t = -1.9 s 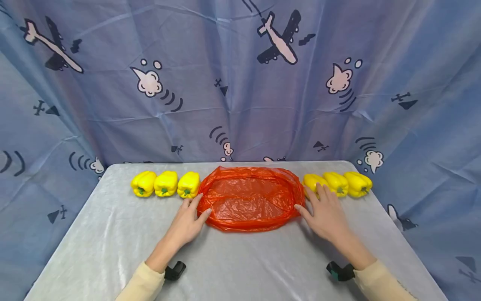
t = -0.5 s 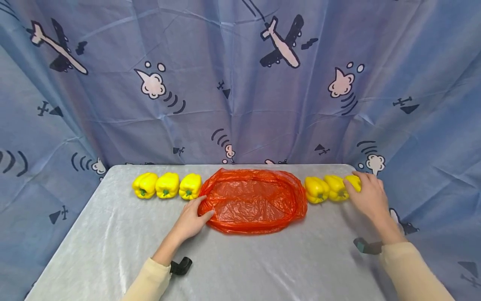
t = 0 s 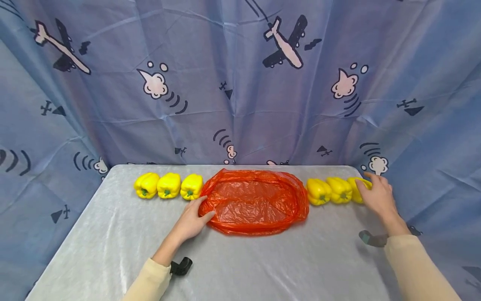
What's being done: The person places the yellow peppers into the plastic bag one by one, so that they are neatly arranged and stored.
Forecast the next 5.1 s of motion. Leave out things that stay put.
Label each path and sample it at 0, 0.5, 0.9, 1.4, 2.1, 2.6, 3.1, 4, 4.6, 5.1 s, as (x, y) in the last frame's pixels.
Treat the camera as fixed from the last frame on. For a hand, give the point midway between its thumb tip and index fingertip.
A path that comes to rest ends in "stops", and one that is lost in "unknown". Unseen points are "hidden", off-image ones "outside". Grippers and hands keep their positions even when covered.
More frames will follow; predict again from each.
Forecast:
yellow bell pepper: (361, 189) (362, 190) (362, 191) (364, 193) (363, 184) (340, 177) (312, 175) (269, 172) (247, 177) (235, 182)
right hand: (370, 176) (373, 181) (371, 183) (373, 184) (369, 176) (346, 169) (318, 167) (274, 165) (252, 169) (240, 175)

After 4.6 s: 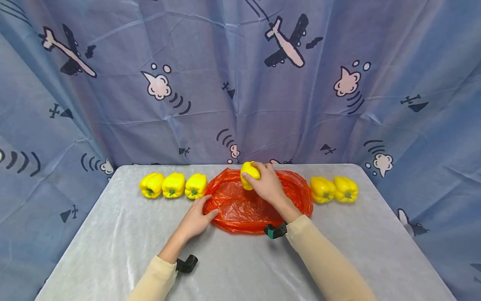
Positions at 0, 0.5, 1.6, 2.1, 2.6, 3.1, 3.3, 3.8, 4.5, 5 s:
yellow bell pepper: (250, 176) (238, 181) stops
right hand: (255, 168) (243, 174) (253, 177) (267, 179) (294, 177) (320, 174) (328, 172) (349, 169) (353, 175) (351, 178)

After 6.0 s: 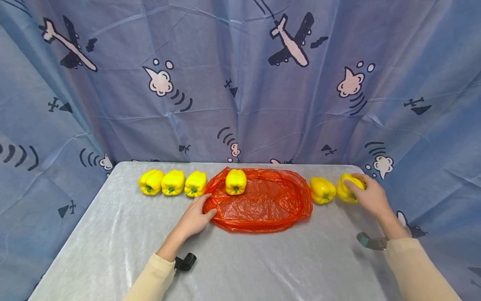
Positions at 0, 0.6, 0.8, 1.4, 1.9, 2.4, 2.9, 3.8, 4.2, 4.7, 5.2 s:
yellow bell pepper: (349, 188) (346, 180) (340, 178) (322, 176) (302, 176) (282, 173) (264, 175) (256, 183) stops
right hand: (357, 177) (351, 169) (347, 167) (328, 166) (308, 166) (287, 163) (270, 165) (262, 173) (268, 170) (277, 168) (293, 173)

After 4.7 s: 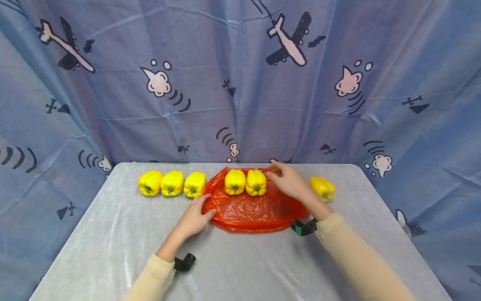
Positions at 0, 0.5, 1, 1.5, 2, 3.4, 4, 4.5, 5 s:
yellow bell pepper: (322, 189) (322, 189) (322, 189) (322, 189) (321, 190) (323, 186) (317, 177) (299, 173) (284, 175)
right hand: (276, 167) (292, 172) (318, 171) (329, 171) (328, 177) (330, 175) (323, 166) (306, 162) (291, 165)

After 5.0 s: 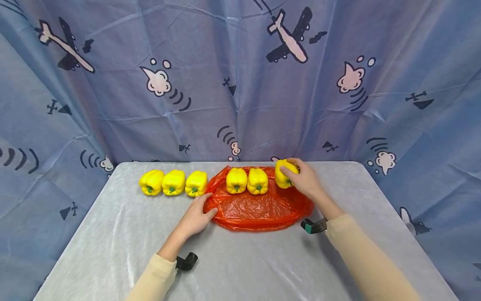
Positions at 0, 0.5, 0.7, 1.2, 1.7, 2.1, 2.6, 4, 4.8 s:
yellow bell pepper: (286, 174) (279, 177) stops
right hand: (292, 163) (286, 167) (285, 169) (286, 169) (294, 170) (306, 172) (318, 180) (308, 193) (307, 194)

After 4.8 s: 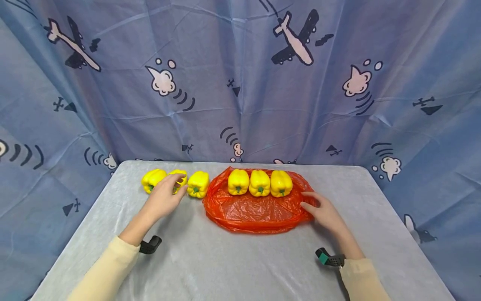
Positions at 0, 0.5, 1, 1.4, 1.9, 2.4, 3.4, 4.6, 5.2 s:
yellow bell pepper: (153, 180) (153, 180) (153, 180) (153, 180) (155, 182) (154, 183) (163, 171) (206, 181) (224, 193)
left hand: (195, 181) (173, 169) (165, 164) (166, 166) (166, 171) (165, 173) (174, 162) (218, 172) (236, 184)

